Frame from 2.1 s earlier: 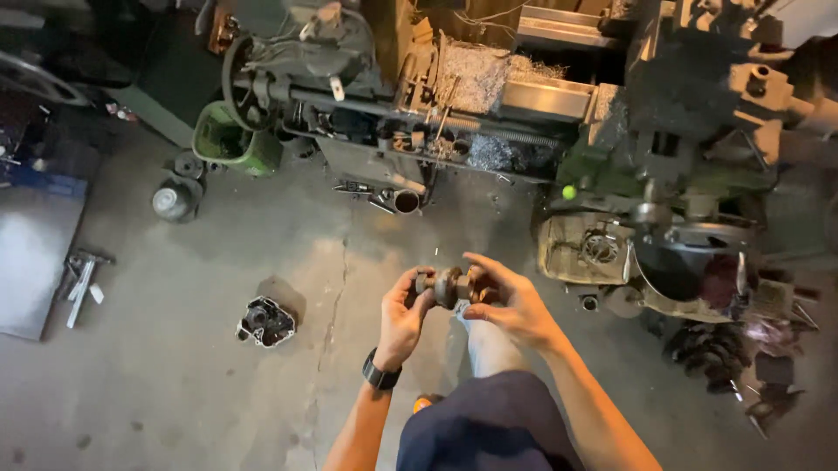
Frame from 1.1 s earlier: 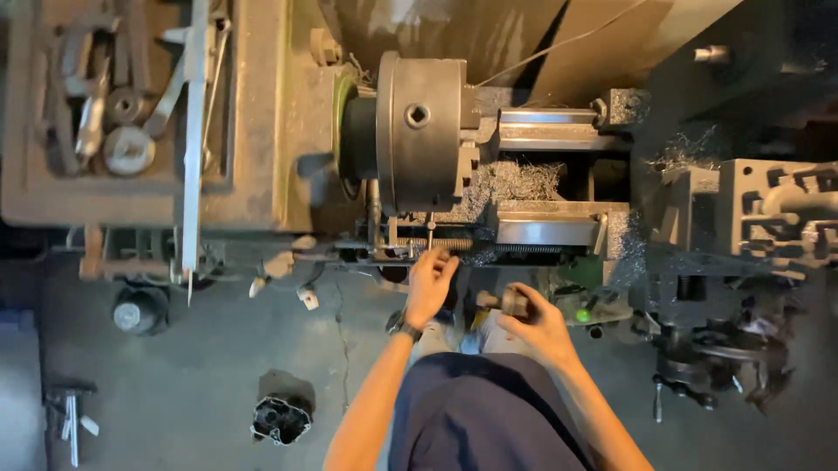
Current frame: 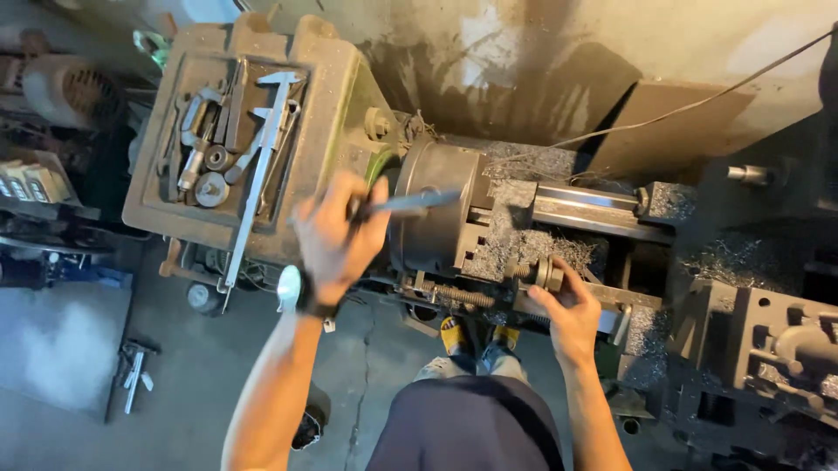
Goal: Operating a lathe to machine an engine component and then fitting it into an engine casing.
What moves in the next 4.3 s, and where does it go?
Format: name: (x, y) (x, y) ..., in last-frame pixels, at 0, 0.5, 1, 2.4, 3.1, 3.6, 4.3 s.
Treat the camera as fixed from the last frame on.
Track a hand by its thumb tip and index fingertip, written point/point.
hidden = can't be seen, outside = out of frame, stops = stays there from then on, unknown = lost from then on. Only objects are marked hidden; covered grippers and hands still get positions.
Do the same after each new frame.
steel bolt: (521, 272) (546, 242) (531, 219) (501, 232) hidden hidden hidden
round metal bushing: (543, 273) (570, 252) (554, 223) (523, 236) hidden hidden hidden
hex nut: (555, 279) (581, 258) (564, 229) (535, 239) hidden hidden hidden
T-handle chuck key: (380, 207) (435, 175) (430, 152) (407, 198) (245, 230) hidden hidden
left hand: (387, 188)/(362, 205) (546, 295)/(533, 224) (407, 91)/(376, 14) (392, 211)/(381, 167) (449, 434)/(455, 417) outside outside
right hand: (532, 291)/(550, 258) (557, 262)/(578, 237) (546, 235)/(561, 211) (518, 253)/(527, 225) (504, 408)/(513, 387) outside outside

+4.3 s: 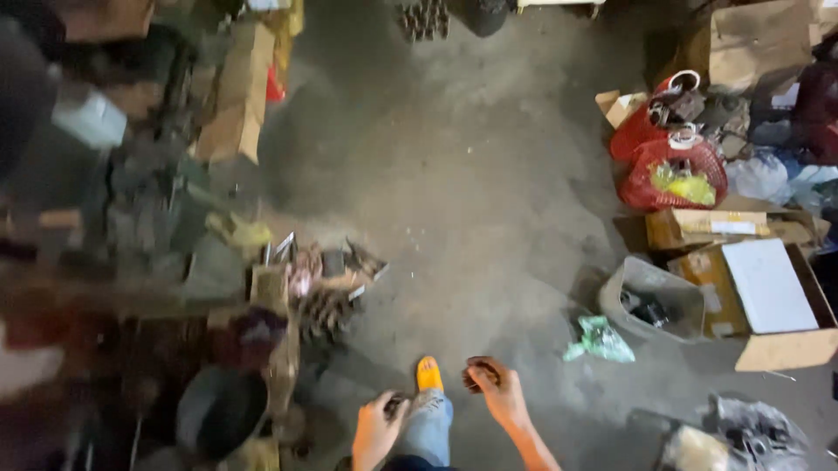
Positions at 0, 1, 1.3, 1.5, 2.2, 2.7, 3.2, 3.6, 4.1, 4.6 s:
black plug with cord: hidden hidden hidden hidden hidden hidden (539, 171) (515, 119) (550, 83) hidden
left hand: (406, 401)/(400, 392) (385, 180)/(389, 183) (361, 183)/(362, 190) (349, 176)/(352, 184) (333, 245)/(333, 241) (359, 248)/(360, 256) (335, 241)/(340, 252) (356, 197)/(365, 197) (366, 162)/(373, 166) (377, 134)/(384, 142)
right hand: (473, 369)/(468, 365) (421, 125)/(418, 129) (399, 144)/(397, 147) (395, 167)/(395, 168) (369, 231)/(369, 240) (517, 138)/(524, 136) (531, 180)/(536, 179) (507, 122)/(513, 122) (532, 95)/(534, 94) (432, 155)/(442, 159)

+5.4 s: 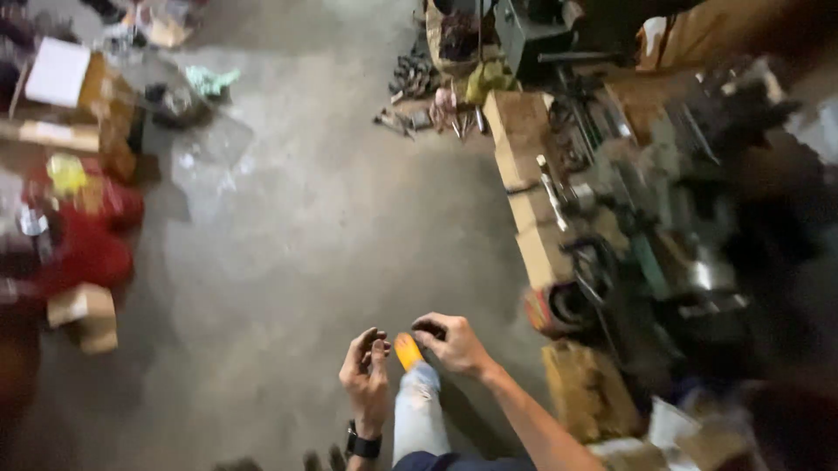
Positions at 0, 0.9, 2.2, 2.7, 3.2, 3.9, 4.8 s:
left hand: (377, 345)/(375, 334) (329, 180)/(331, 177) outside outside outside outside outside
right hand: (418, 335)/(415, 327) (392, 119)/(392, 119) outside outside outside outside outside

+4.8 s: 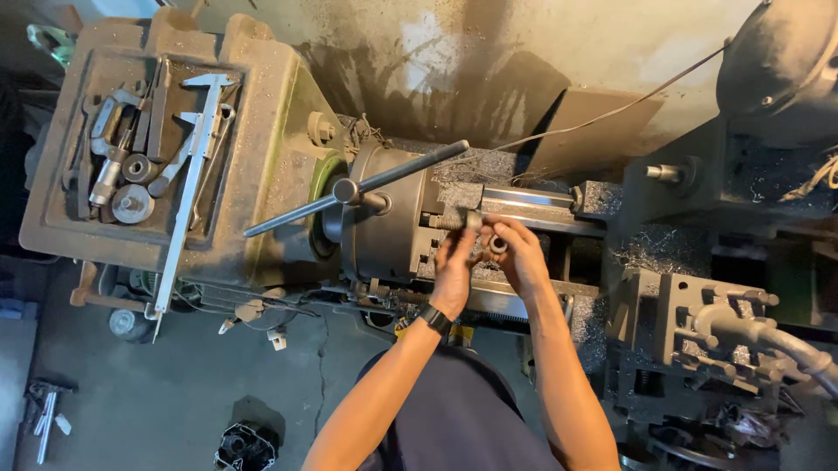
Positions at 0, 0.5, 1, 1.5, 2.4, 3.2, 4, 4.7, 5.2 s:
steel bolt: (444, 221) (444, 221) (444, 221) (444, 221) (444, 221) (408, 288) outside outside outside
round metal bushing: (471, 222) (464, 335) (23, 263) (71, 231) (60, 313) (60, 313) (60, 313) (80, 317) (169, 460)
T-handle chuck key: (346, 191) (346, 191) (346, 191) (346, 191) (264, 256) (279, 270) (283, 317) stops
left hand: (462, 234)/(474, 224) (415, 395)/(395, 352) (236, 425)/(226, 405) (207, 408)/(201, 388) (222, 308)/(192, 270) (275, 341)/(262, 327) outside/(258, 454) outside/(179, 469) (179, 461)/(205, 440)
right hand: (499, 230)/(489, 218) (470, 323)/(467, 312) (53, 276)/(25, 258) (43, 232)/(8, 190) (413, 275)/(415, 261) (438, 256)/(437, 248) (123, 443)/(75, 399) (106, 312)/(94, 249) (191, 470)/(200, 427)

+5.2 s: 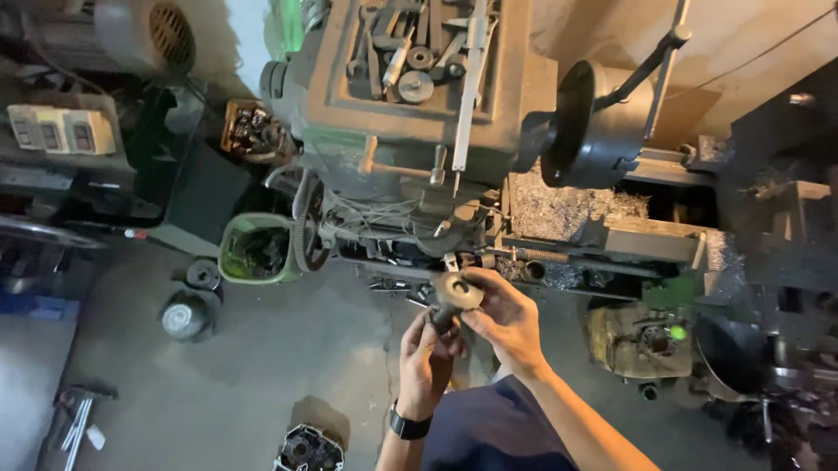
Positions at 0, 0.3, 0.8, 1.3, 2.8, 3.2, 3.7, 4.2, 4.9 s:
steel bolt: (443, 318) (438, 312) (403, 320) (480, 341) outside outside outside outside outside
round metal bushing: (457, 290) (438, 319) (394, 333) (462, 348) outside outside outside outside outside
hex nut: hidden hidden hidden (510, 336) outside hidden hidden hidden outside
aluminium engine casing: (310, 450) (310, 450) (310, 450) (310, 450) (310, 450) (310, 450) (310, 450) outside (349, 464)
left hand: (432, 323)/(448, 309) (417, 334)/(435, 327) (382, 348)/(402, 331) (450, 363)/(458, 339) outside outside outside outside outside
right hand: (464, 313)/(466, 274) (480, 295)/(480, 249) (453, 75)/(459, 58) (501, 356)/(491, 325) outside outside outside outside outside

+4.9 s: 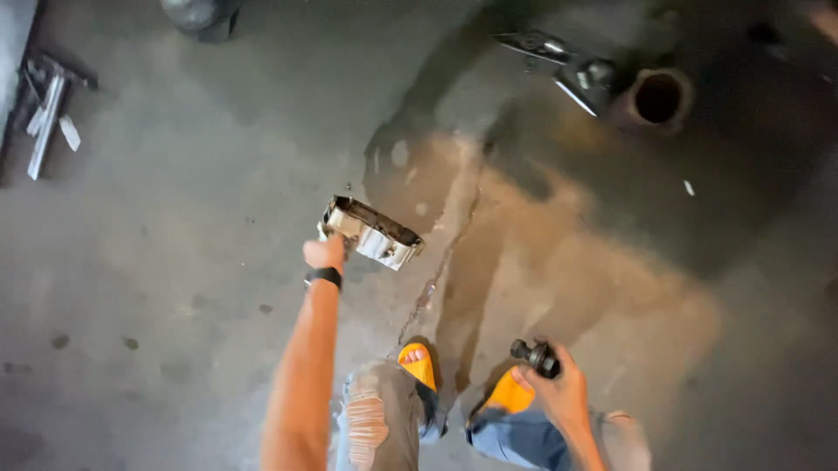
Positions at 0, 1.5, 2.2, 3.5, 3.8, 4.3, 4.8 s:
steel bolt: (522, 351) outside hidden hidden hidden hidden hidden
round metal bushing: (543, 358) outside outside outside hidden hidden hidden
hex nut: (554, 366) outside hidden hidden hidden hidden hidden
aluminium engine casing: (371, 233) (807, 174) outside outside outside outside outside
left hand: (340, 230)/(334, 246) outside unknown
right hand: (526, 367)/(540, 341) outside unknown

